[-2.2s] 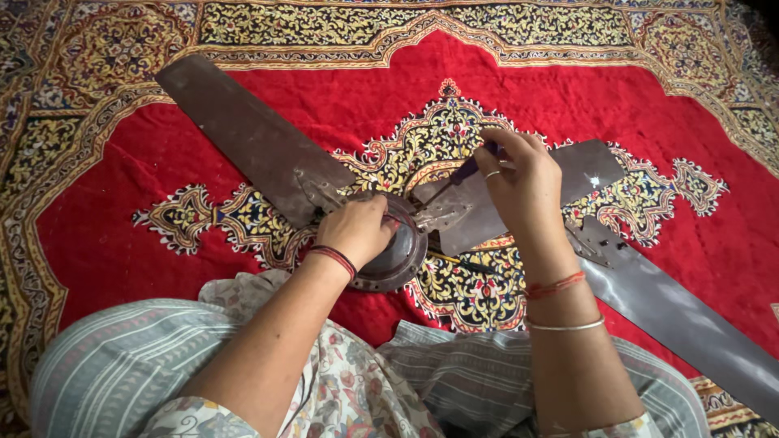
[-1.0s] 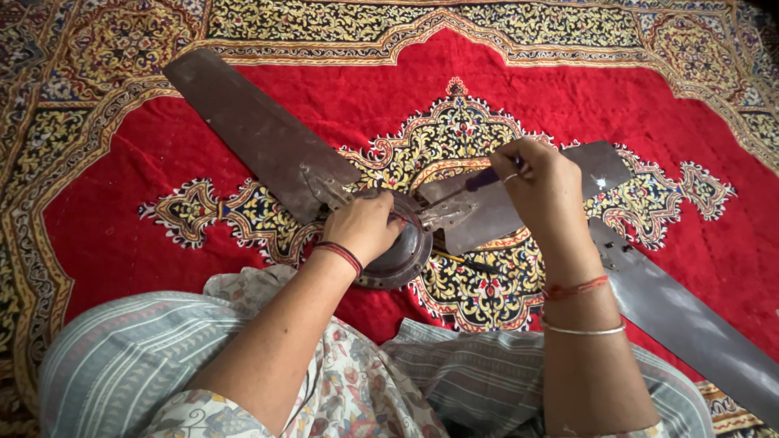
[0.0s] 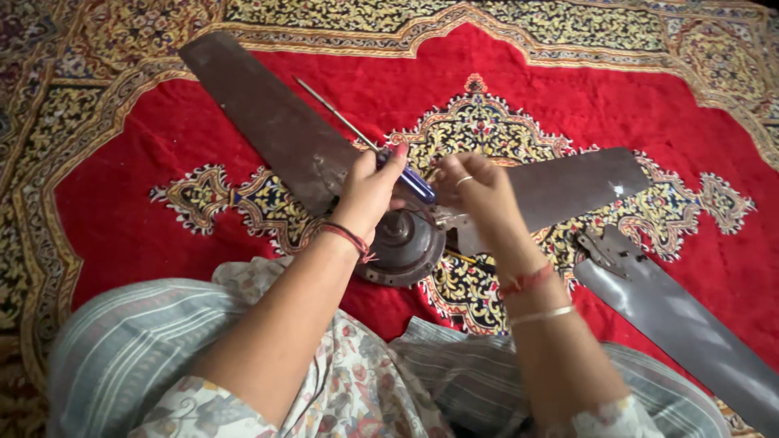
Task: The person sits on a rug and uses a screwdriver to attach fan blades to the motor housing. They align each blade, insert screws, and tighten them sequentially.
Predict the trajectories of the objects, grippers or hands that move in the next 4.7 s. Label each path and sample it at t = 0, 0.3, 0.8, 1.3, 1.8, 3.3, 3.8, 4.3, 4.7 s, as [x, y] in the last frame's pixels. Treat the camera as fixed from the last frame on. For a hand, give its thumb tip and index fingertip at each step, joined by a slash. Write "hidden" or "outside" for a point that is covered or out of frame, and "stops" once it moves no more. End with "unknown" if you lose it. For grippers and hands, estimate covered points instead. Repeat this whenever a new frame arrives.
purple-handled screwdriver: [383, 158] [392, 170] [396, 172] stops
left hand: [402, 151]/[402, 164] [412, 168]/[407, 179] [417, 168]/[398, 185] [419, 173]/[400, 181] [417, 172]/[400, 181] [416, 173]/[402, 178] [419, 173]/[401, 182] stops
right hand: [452, 167]/[443, 169] [436, 206]/[446, 202] [436, 210]/[445, 203] [438, 211]/[440, 201] [441, 230]/[446, 222] [441, 231]/[447, 221] [434, 211]/[440, 205] [435, 213]/[430, 204] [436, 213]/[429, 206]

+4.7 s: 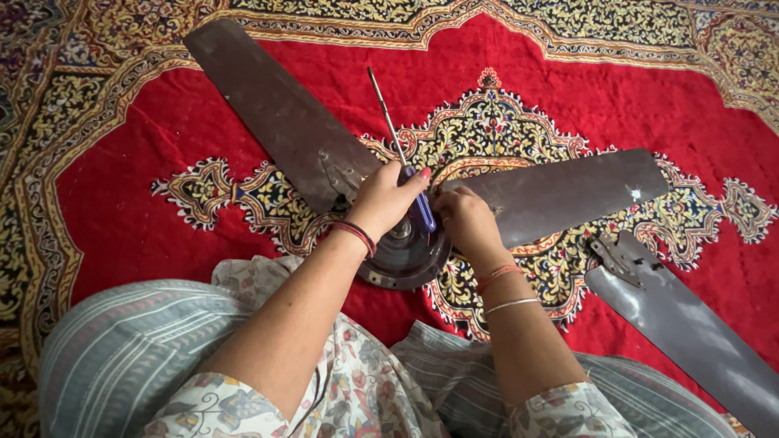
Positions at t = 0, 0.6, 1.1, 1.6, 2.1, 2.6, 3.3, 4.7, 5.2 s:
purple-handled screwdriver: [408, 172] [407, 173] [407, 172] [405, 172] [405, 170] [405, 171] [405, 174] [402, 173] [399, 155]
brown fan blade with white spot: [554, 196] [554, 196] [554, 196] [554, 196] [554, 196] [554, 196] [554, 196] [558, 152] [570, 159]
left hand: [427, 172]/[408, 183] [427, 174]/[408, 182] [426, 171]/[410, 178] [426, 172]/[407, 180] [425, 171]/[408, 179] [425, 171]/[408, 177] [425, 176]/[407, 184] [423, 176]/[403, 187] [419, 154]/[413, 149]
right hand: [442, 212]/[435, 205] [445, 214]/[435, 206] [441, 213]/[437, 207] [453, 210]/[444, 200] [444, 230]/[453, 221] [460, 205]/[452, 200] [513, 236]/[513, 243] [495, 170]/[494, 156] [420, 236]/[418, 207]

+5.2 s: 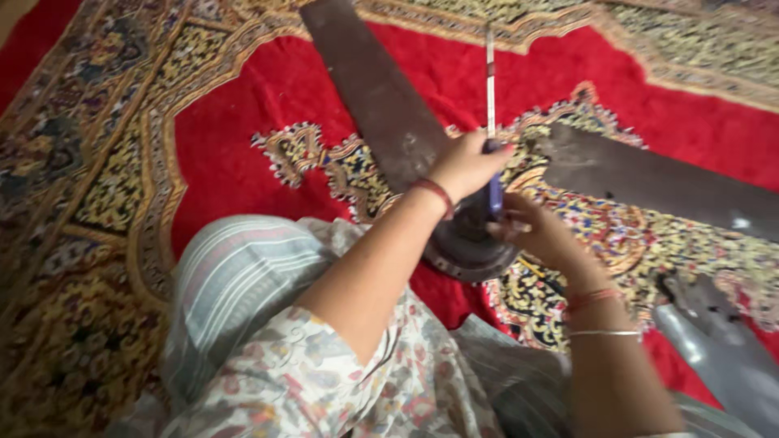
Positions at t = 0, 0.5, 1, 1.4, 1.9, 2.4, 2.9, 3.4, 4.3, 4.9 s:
purple-handled screwdriver: [492, 146] [479, 168] [475, 165] [465, 170] [485, 143] [497, 132] [503, 128] [502, 132] [510, 133] [510, 120]
round fan motor housing: [472, 235] [465, 228] [513, 223] [527, 222] [535, 220] [519, 224] stops
brown fan blade: [377, 95] [388, 93] [406, 85] [422, 84] [384, 108] stops
left hand: [515, 147]/[505, 143] [502, 171]/[491, 184] [497, 168]/[481, 177] [472, 177]/[455, 169] [500, 149]/[495, 138] [509, 134]/[510, 109] [510, 133]/[515, 108] [508, 138]/[510, 116] [518, 135]/[525, 106] [525, 125]/[506, 105]
right hand: [492, 231]/[494, 203] [494, 225]/[493, 197] [529, 214]/[537, 200] [560, 214]/[561, 198] [538, 209]/[552, 187] [526, 209]/[534, 206] stops

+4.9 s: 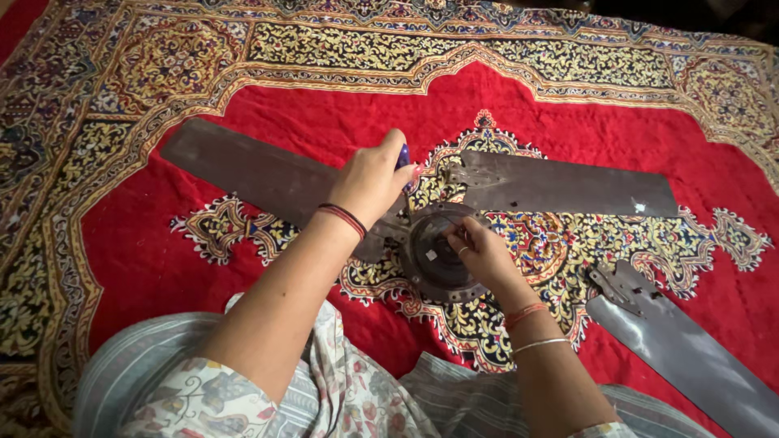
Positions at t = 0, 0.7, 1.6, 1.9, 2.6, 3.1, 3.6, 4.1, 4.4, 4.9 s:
left hand: [418, 168]/[396, 153] [415, 166]/[392, 153] [409, 170]/[419, 133] [415, 172]/[404, 149] [421, 176]/[412, 149] [424, 171]/[412, 144] [421, 174]/[420, 137] [421, 174]/[411, 148] [426, 171]/[394, 156] [427, 168]/[418, 139]
right hand: [452, 242]/[453, 232] [450, 241]/[452, 231] [490, 219]/[518, 194] [457, 229]/[457, 217] [452, 231]/[451, 219] stops

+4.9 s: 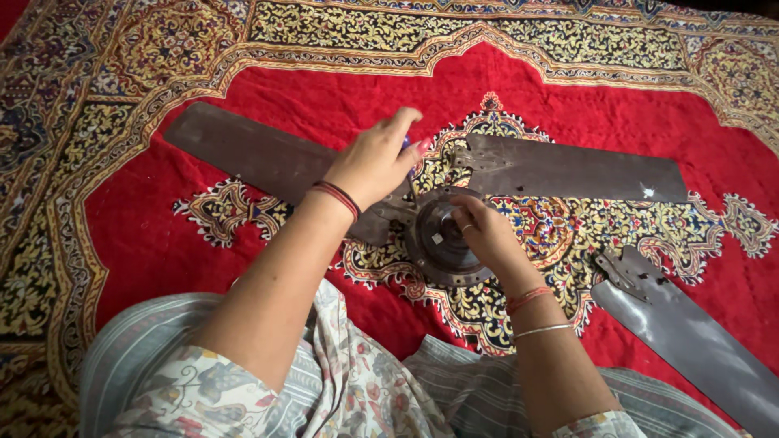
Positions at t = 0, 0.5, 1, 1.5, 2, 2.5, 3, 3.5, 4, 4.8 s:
purple-handled screwdriver: [407, 152] [410, 150] [415, 152] [413, 152] [406, 152] [408, 155] [405, 152] [408, 149] [396, 142] [346, 135]
left hand: [430, 147]/[420, 116] [428, 146]/[423, 118] [430, 150]/[428, 123] [427, 158]/[416, 135] [428, 156]/[405, 139] [435, 162]/[414, 141] [429, 155]/[408, 135] [433, 152]/[414, 130] [435, 141]/[393, 135] [378, 138]/[337, 129]
right hand: [455, 212]/[454, 200] [455, 212]/[454, 199] [456, 213]/[453, 201] [454, 213]/[453, 201] [455, 212]/[452, 200] [455, 211]/[453, 199] [454, 211]/[453, 198] [455, 211]/[452, 199] [456, 205]/[458, 192] [415, 200]/[422, 198]

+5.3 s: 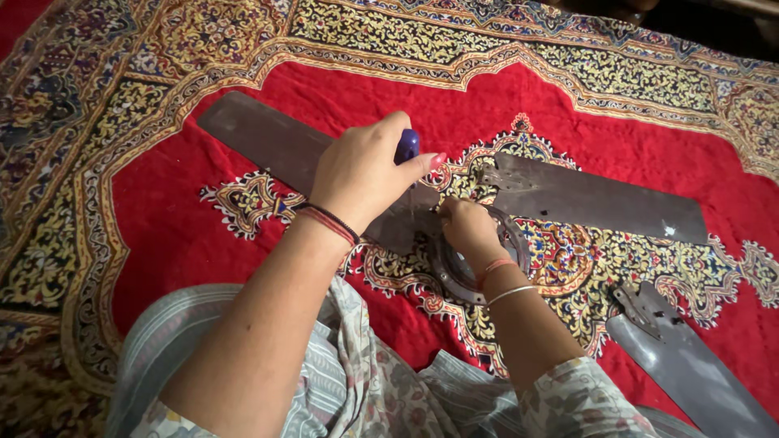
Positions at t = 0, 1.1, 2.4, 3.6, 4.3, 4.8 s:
purple-handled screwdriver: [407, 150] [403, 149] hidden [448, 295] [448, 288] [447, 286]
left hand: [439, 160]/[399, 145] [409, 157]/[396, 137] [360, 120]/[349, 92] [440, 284]/[442, 284] stops
right hand: [443, 218]/[446, 211] [436, 233]/[440, 221] [405, 206]/[394, 175] [505, 248]/[506, 231] [683, 332]/[689, 327] [623, 358]/[609, 372]

